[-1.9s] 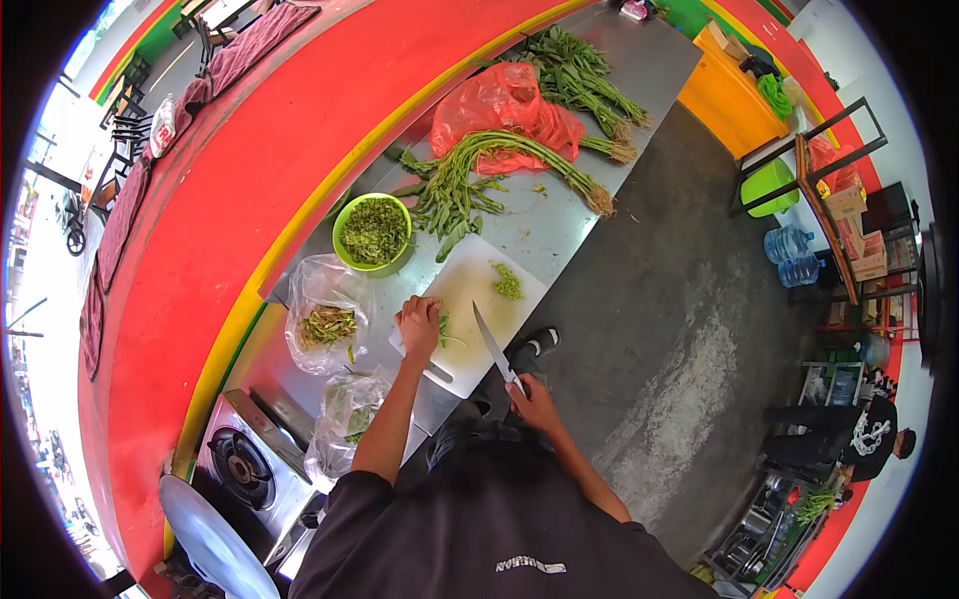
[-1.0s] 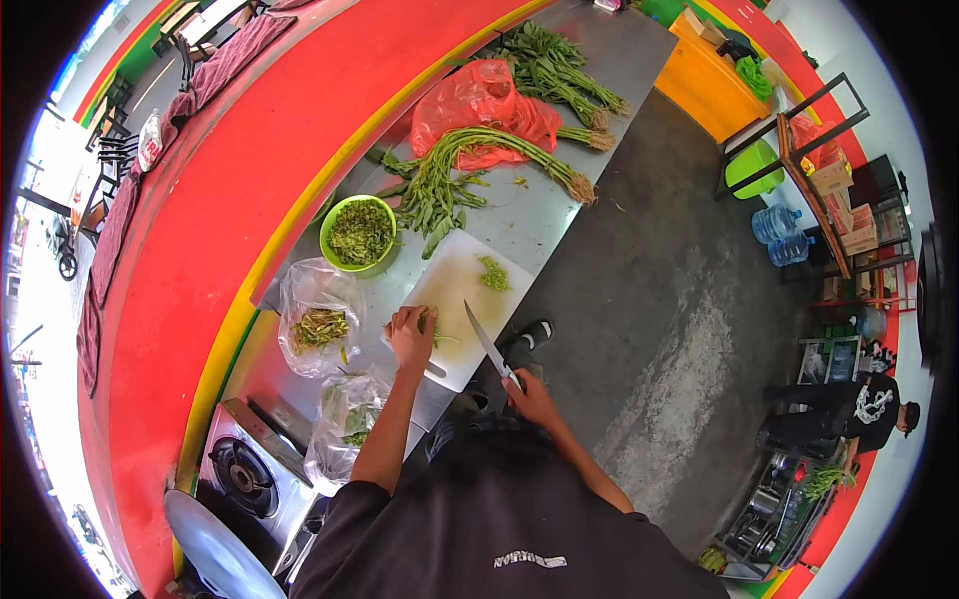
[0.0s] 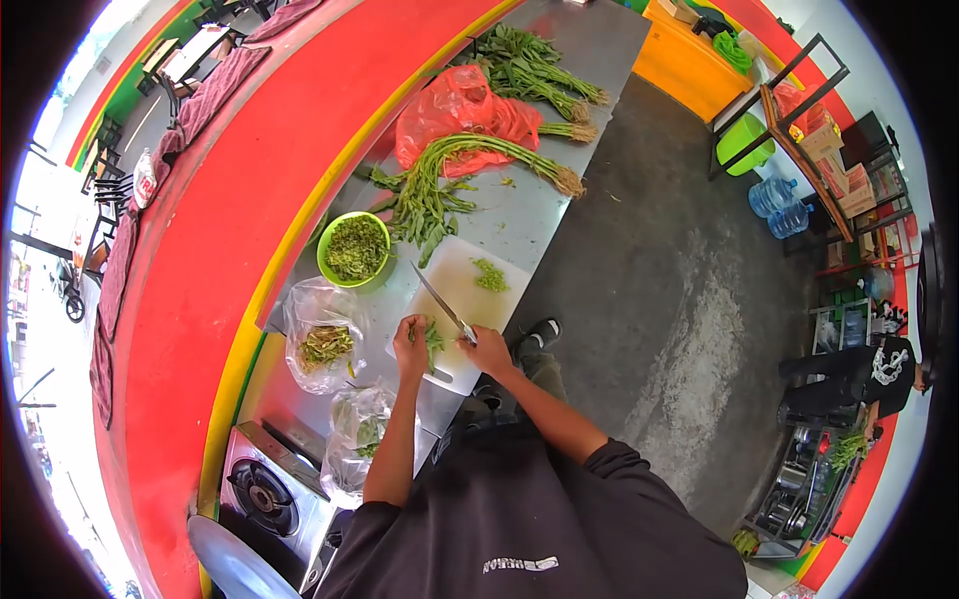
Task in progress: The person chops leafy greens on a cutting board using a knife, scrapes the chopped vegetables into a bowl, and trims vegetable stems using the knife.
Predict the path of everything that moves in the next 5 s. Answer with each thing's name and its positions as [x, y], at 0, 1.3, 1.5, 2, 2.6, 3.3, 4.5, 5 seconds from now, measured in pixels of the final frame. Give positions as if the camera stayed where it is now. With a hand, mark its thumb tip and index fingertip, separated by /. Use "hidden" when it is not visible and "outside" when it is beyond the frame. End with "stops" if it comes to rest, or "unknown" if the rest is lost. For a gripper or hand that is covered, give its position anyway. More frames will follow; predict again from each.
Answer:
kitchen knife: [447, 307] [453, 302] [451, 300] [454, 302] [436, 321] [470, 318] [481, 324] [489, 326]
left hand: [423, 319]/[422, 319] [441, 359]/[438, 354] [439, 367]/[437, 362] [444, 365]/[446, 357] [441, 361]/[445, 350] [447, 359]/[450, 351] [424, 321]/[425, 316] [435, 324]/[435, 321]
right hand: [455, 342]/[467, 339] [461, 337]/[467, 342] [461, 339]/[468, 343] [460, 339]/[468, 342] [452, 353]/[460, 353] [476, 354]/[479, 358] [489, 361]/[495, 369] [495, 362]/[500, 370]

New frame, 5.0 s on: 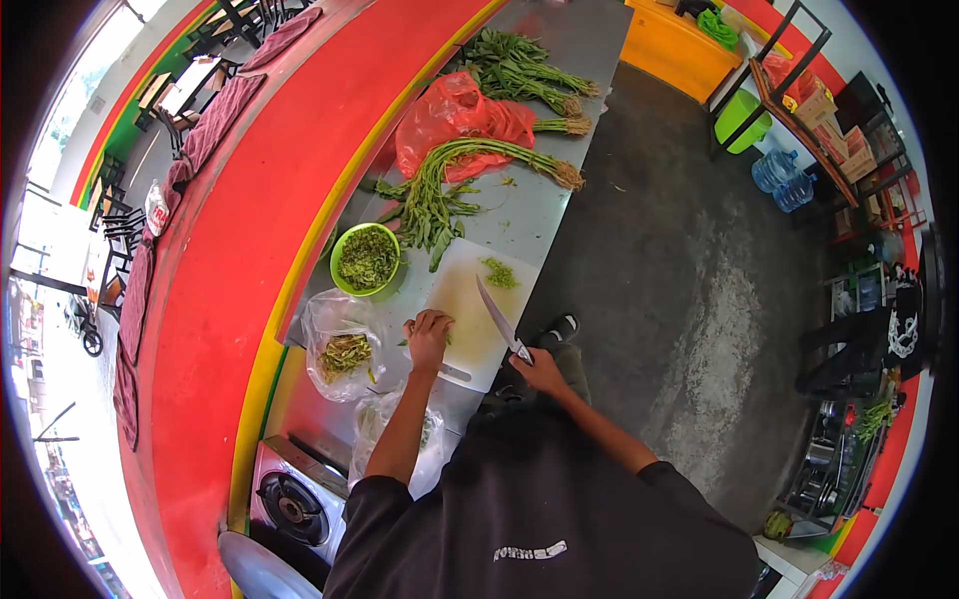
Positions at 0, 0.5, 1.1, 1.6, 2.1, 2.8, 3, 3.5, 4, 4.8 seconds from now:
kitchen knife: [502, 322] [489, 320] [479, 312] [500, 302] [498, 308] [478, 292] [467, 311] [459, 307] [464, 302] [497, 306]
small bunch of green stems: [444, 332] [444, 333] [446, 336] [438, 344] [460, 349] [469, 366] [460, 358] [455, 357] [442, 355] [431, 361]
left hand: [450, 325]/[450, 321] [448, 329]/[450, 322] [450, 326]/[450, 323] [426, 325]/[424, 325] [474, 342]/[473, 339] [458, 352]/[461, 353] [447, 349]/[451, 347] [442, 348]/[448, 346] [429, 343]/[436, 344] [471, 368]/[473, 363]
right hand: [511, 357]/[517, 364] [502, 356]/[511, 364] [493, 345]/[506, 353] [510, 336]/[520, 348] [505, 344]/[516, 357] [480, 330]/[482, 340] [474, 334]/[480, 349] [464, 338]/[475, 348] [465, 339]/[457, 346] [499, 343]/[506, 353]

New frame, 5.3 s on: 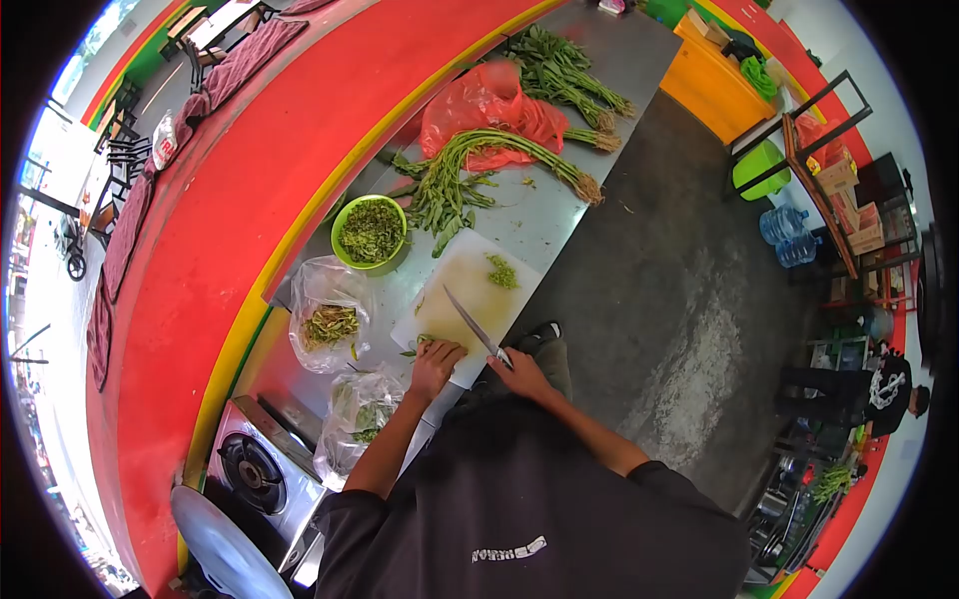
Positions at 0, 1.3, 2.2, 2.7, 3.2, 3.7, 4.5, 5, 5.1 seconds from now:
kitchen knife: [477, 328] [448, 314] [501, 323] [498, 330] [492, 342] [474, 320] [468, 314] [477, 334] [468, 324]
small bunch of green stems: [423, 346] [430, 348] [418, 313] [433, 340] [432, 345] [460, 335] stops
left hand: [459, 362]/[464, 352] [449, 351]/[451, 343] [426, 295]/[425, 291] [472, 332]/[473, 328] [470, 332]/[472, 330] stops
right hand: [489, 359]/[503, 366] [475, 338]/[476, 332] [518, 359]/[517, 356] [514, 364]/[515, 359] [509, 374]/[512, 364] [492, 347]/[494, 339] [481, 335]/[482, 324] [491, 360]/[493, 348] [484, 350]/[485, 339]

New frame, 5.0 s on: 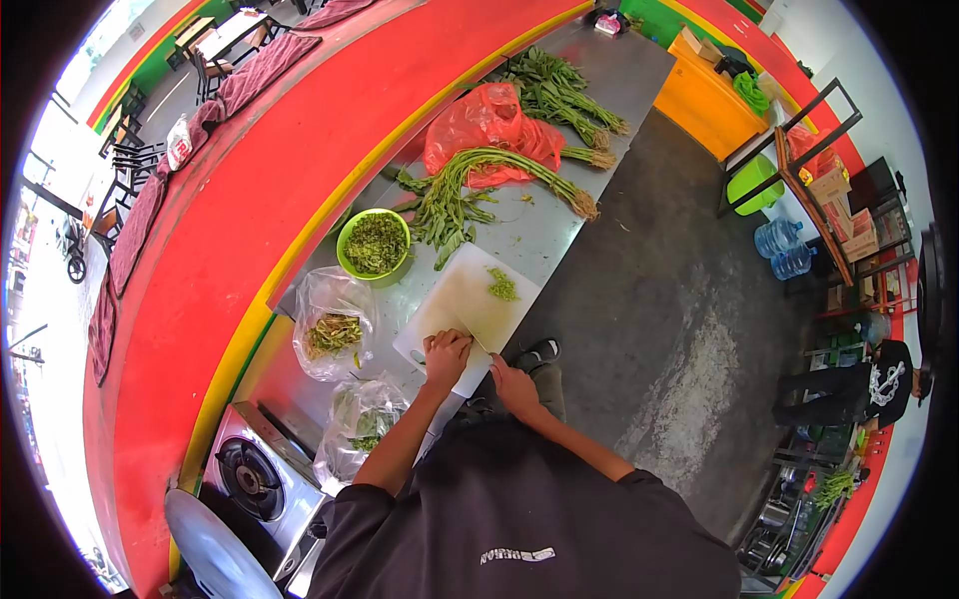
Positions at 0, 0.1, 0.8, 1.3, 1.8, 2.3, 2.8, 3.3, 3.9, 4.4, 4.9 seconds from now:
kitchen knife: [478, 343] [469, 333] [472, 338] [466, 331] [462, 324] [479, 299] [492, 323] [499, 296] [492, 313] stops
small bunch of green stems: [462, 343] [460, 342] [459, 343] [456, 345] [463, 336] [472, 339] [473, 342] [479, 331] [480, 324] [481, 322] [480, 331]
left hand: [469, 345]/[471, 340] [469, 348]/[471, 343] [467, 347]/[468, 342] [462, 345]/[462, 340] [465, 342]/[464, 337] [478, 335]/[474, 329] [480, 341]/[479, 335] [485, 330]/[483, 324] stops
right hand: [492, 368]/[493, 357] [484, 359]/[486, 348] [486, 364]/[487, 351] [484, 359]/[485, 347] [484, 342]/[479, 330] [513, 306]/[504, 300] [529, 331]/[518, 323] [531, 309]/[524, 301] [528, 323]/[519, 316] [516, 324]/[504, 313] [519, 324]/[508, 314]

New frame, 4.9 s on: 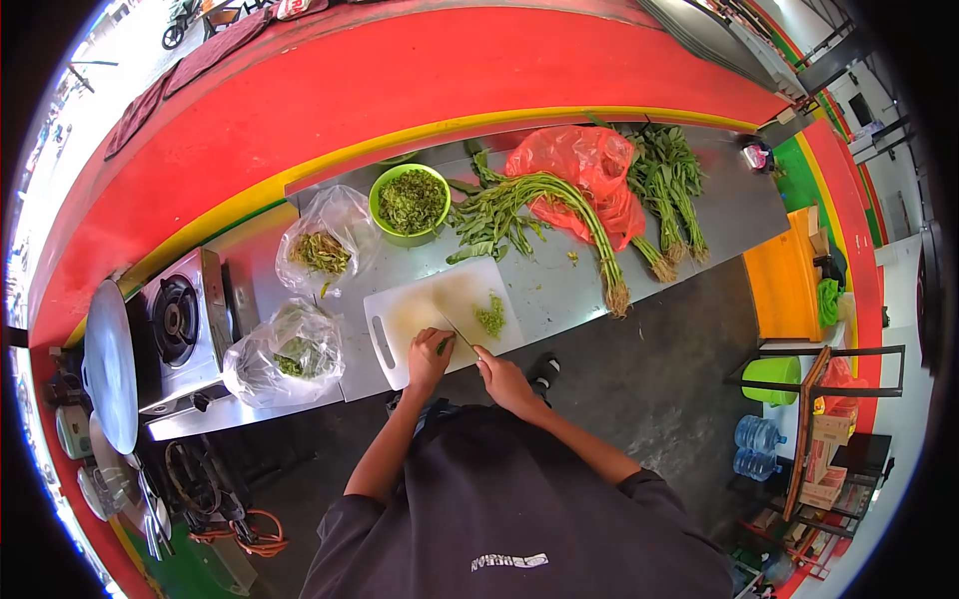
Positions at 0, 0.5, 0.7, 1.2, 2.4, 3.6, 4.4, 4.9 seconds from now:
kitchen knife: [460, 334] [446, 320] [448, 319] [439, 315] [453, 325] [441, 321] [444, 325] [451, 333]
right hand: [480, 364]/[478, 348] [466, 348]/[463, 330] [471, 350]/[468, 334] [465, 351]/[463, 331] [476, 355]/[473, 340] [465, 358]/[464, 340] [463, 355]/[461, 337] [476, 365]/[473, 348]

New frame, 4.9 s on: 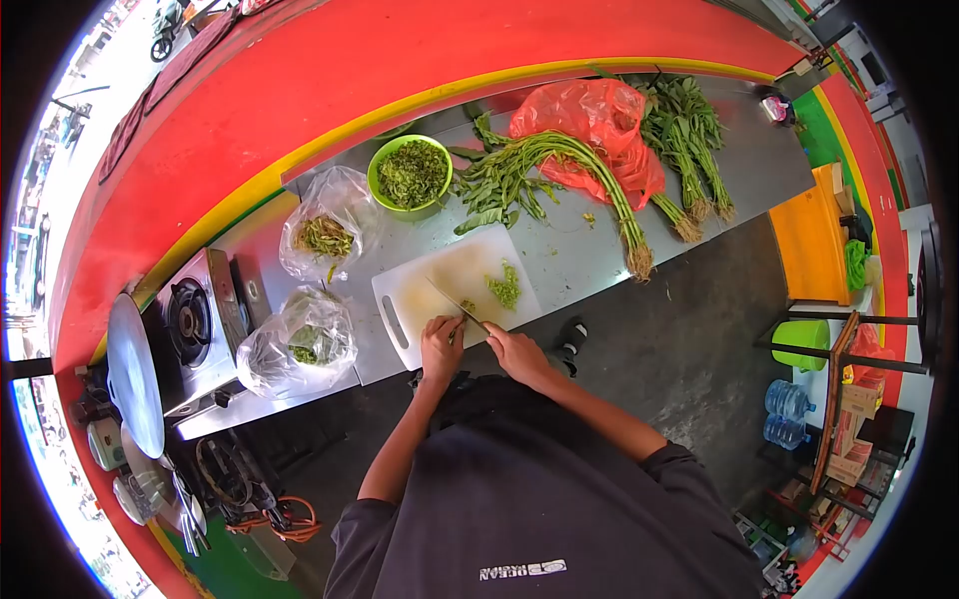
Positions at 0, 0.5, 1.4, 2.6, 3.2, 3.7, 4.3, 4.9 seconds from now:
kitchen knife: [462, 308] [444, 298] [481, 307] [468, 292] [470, 300] [476, 304] [471, 304] [469, 302]
right hand: [490, 341]/[486, 322] [470, 324]/[464, 304] [507, 343]/[500, 322] [487, 327]/[484, 307] [494, 341]/[491, 321] [497, 345]/[495, 326] [491, 336]/[488, 315] [483, 339]/[483, 319]

